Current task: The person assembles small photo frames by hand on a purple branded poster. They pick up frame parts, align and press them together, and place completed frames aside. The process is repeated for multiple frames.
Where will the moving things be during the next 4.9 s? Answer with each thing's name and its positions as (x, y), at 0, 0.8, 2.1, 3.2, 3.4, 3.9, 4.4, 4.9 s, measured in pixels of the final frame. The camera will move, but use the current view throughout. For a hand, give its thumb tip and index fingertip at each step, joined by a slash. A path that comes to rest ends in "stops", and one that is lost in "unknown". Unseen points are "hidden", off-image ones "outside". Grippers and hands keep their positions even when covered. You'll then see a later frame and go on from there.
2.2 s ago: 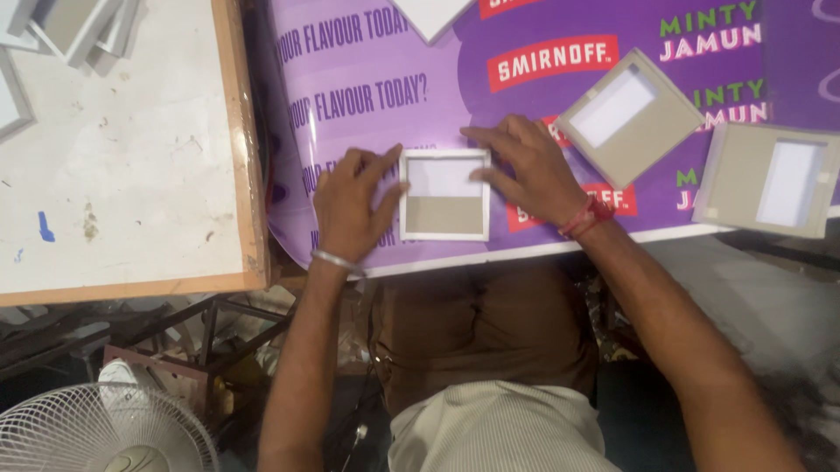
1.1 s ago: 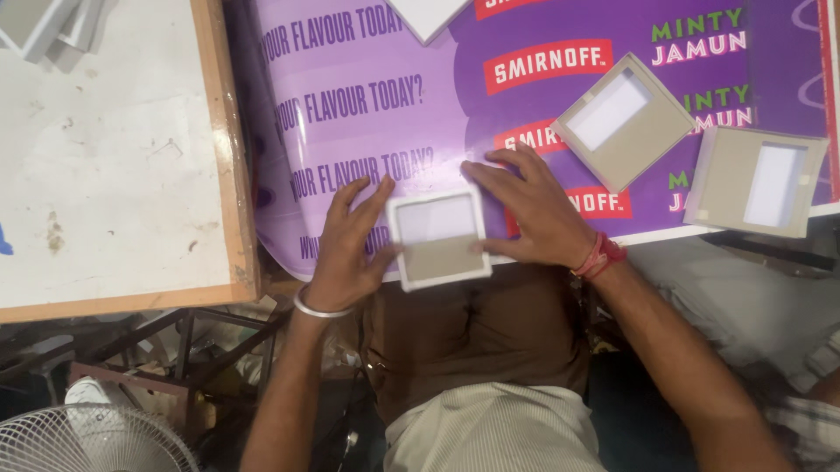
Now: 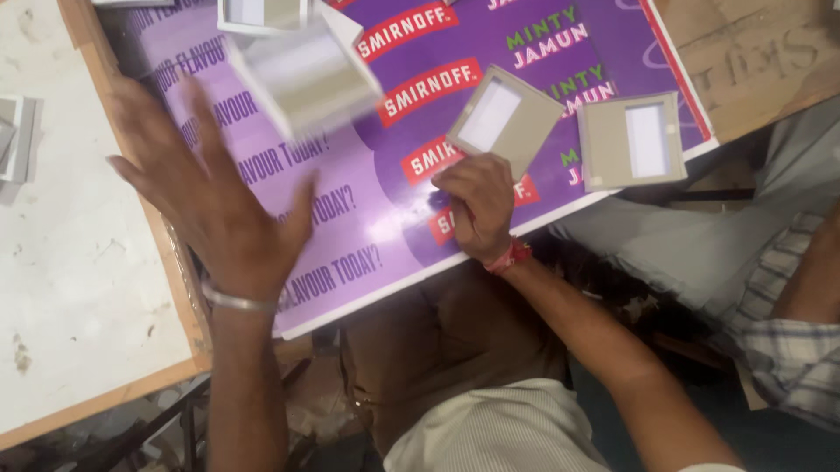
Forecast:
small grey and white cardboard frame: (631, 140) (631, 140) (589, 184) (400, 247) (398, 233) (402, 236) (411, 250) (407, 260)
left hand: (339, 196)/(238, 119) (419, 248)/(394, 204) (431, 251)/(406, 207) (375, 247)/(343, 188) (400, 256)/(350, 204) (425, 269)/(369, 224) (425, 267)/(363, 229) (421, 317)/(382, 302)
right hand: (451, 192)/(439, 184) (460, 297)/(464, 267) (536, 237)/(578, 176) (447, 292)/(356, 222) (443, 278)/(365, 208) (431, 280)/(383, 226) (420, 269)/(385, 232) (407, 282)/(381, 220)

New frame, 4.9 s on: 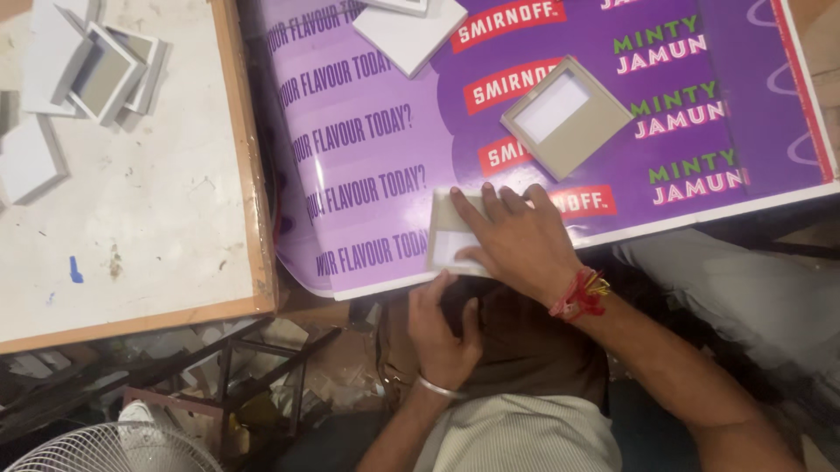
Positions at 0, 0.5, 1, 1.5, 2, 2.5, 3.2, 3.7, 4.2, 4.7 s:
small grey and white cardboard frame: (475, 232) (470, 215) (460, 221) (461, 214) (444, 226) (458, 233) (445, 230) (444, 241) stops
left hand: (465, 293)/(435, 265) (434, 212)/(404, 161) (459, 226)/(428, 185) (429, 229)/(379, 194) (404, 236)/(361, 178) (496, 259)/(442, 175) (403, 215)/(395, 176) (422, 205)/(414, 183) (417, 223)/(409, 183) (422, 231)/(411, 182)
right hand: (464, 255)/(459, 188) (493, 287)/(443, 232) (488, 247)/(444, 186) (470, 264)/(439, 188) (433, 269)/(439, 174) (451, 304)/(428, 188) (470, 214)/(458, 163) (448, 210)/(430, 185) (450, 202)/(436, 198) (452, 203)/(441, 197)

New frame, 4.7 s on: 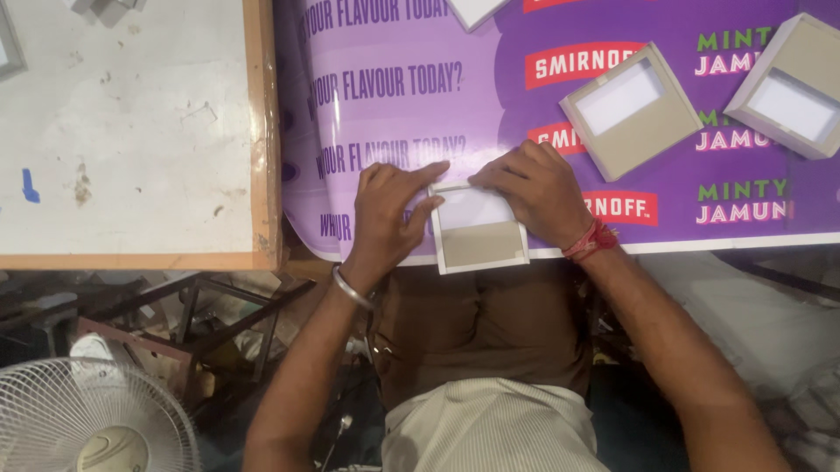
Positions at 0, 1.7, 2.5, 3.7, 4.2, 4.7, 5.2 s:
small grey and white cardboard frame: (631, 111) (631, 111) (545, 209) (522, 196) (524, 185) (526, 189) (523, 181)
left hand: (450, 212)/(447, 159) (349, 128)/(363, 113) (499, 273)/(486, 245) (496, 239)/(545, 109) (511, 225)/(564, 159) (506, 228)/(546, 143) (534, 226)/(553, 134)

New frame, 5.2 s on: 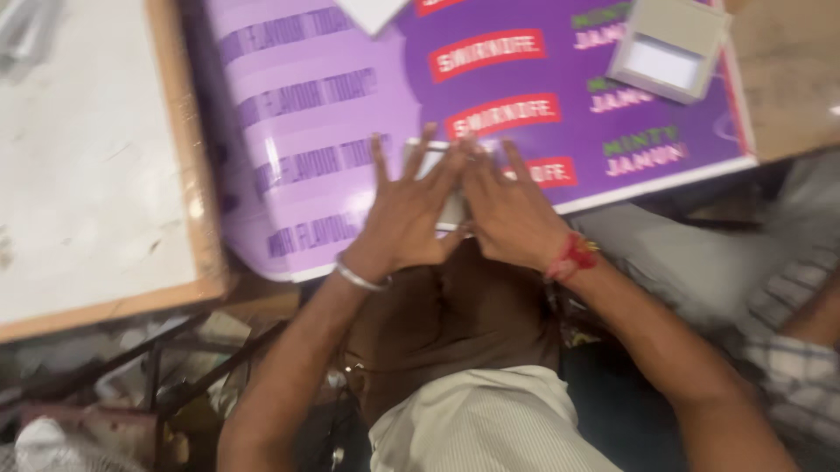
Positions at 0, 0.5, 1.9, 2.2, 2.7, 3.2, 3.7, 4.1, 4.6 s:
small grey and white cardboard frame: (453, 186) (467, 189) (419, 221) (414, 221) (414, 215) (420, 218) (427, 224) (416, 215) (421, 214)
left hand: (471, 227)/(467, 138) (453, 231)/(413, 187) (420, 251)/(351, 213) (443, 251)/(367, 204) (498, 277)/(425, 171) (402, 273)/(356, 198) (386, 194)/(370, 197) (394, 252)/(354, 184) (393, 209)/(378, 179)
right hand: (471, 224)/(462, 160) (468, 223)/(466, 157) (447, 274)/(421, 201) (424, 241)/(426, 148) (435, 241)/(410, 158) (457, 232)/(435, 160) (430, 203)/(423, 167) (443, 203)/(432, 162) (441, 201)/(443, 176)

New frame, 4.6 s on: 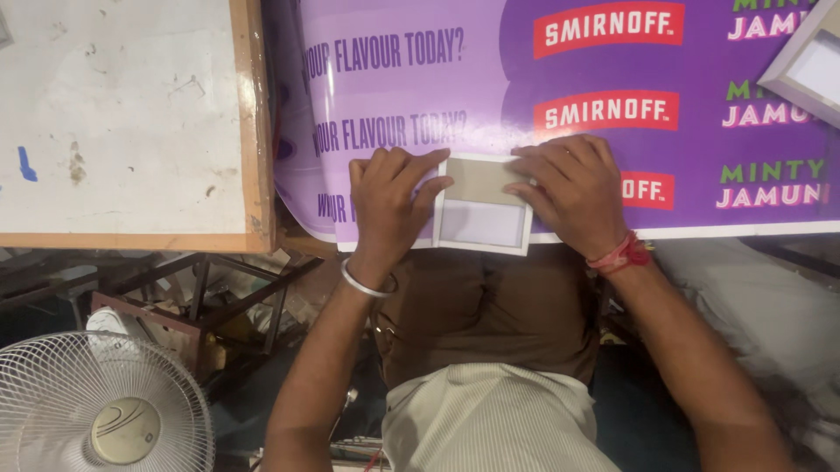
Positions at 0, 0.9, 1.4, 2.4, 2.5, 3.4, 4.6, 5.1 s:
small grey and white cardboard frame: (815, 63) (815, 63) (815, 63) outside outside (518, 195) (513, 189) (510, 194)
left hand: (453, 189)/(445, 154) (459, 219)/(447, 153) (452, 269)/(455, 149) (548, 188)/(555, 167) (549, 186)/(555, 165) (482, 233)/(442, 192) (480, 208)/(451, 177) (472, 207)/(442, 187)
right hand: (508, 193)/(517, 166) (515, 266)/(512, 181) (522, 193)/(516, 180) (753, 122)/(835, 84) (765, 140)/(820, 106) (492, 255)/(541, 135) (507, 231)/(505, 146) (515, 216)/(510, 144)

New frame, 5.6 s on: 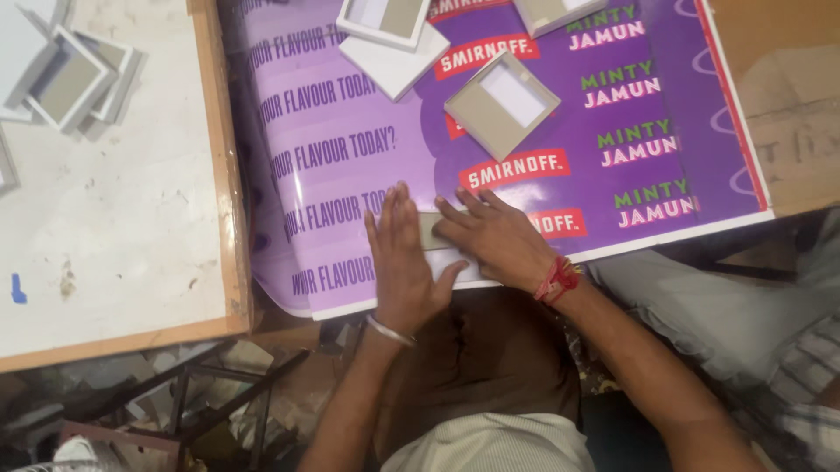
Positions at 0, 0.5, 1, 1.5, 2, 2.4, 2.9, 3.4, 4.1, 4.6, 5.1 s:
small grey and white cardboard frame: (453, 249) (459, 242) (456, 244) (444, 258) (430, 261) (438, 258) (441, 262) (442, 260) (437, 259) (444, 261) (443, 261)
left hand: (461, 259)/(414, 203) (457, 260)/(424, 208) (435, 261)/(386, 218) (442, 280)/(388, 230) (475, 293)/(400, 227) (417, 254)/(374, 214) (407, 248)/(396, 206) (401, 249)/(396, 205) (423, 283)/(387, 240) (452, 305)/(393, 243) (465, 337)/(404, 259)
right hand: (464, 249)/(437, 221) (474, 234)/(460, 222) (464, 241)/(457, 215) (451, 273)/(479, 196) (432, 290)/(431, 223) (422, 286)/(410, 222) (423, 273)/(411, 230) (425, 268)/(412, 233) (418, 264)/(406, 228) (427, 258)/(409, 228) (428, 260)/(412, 230)

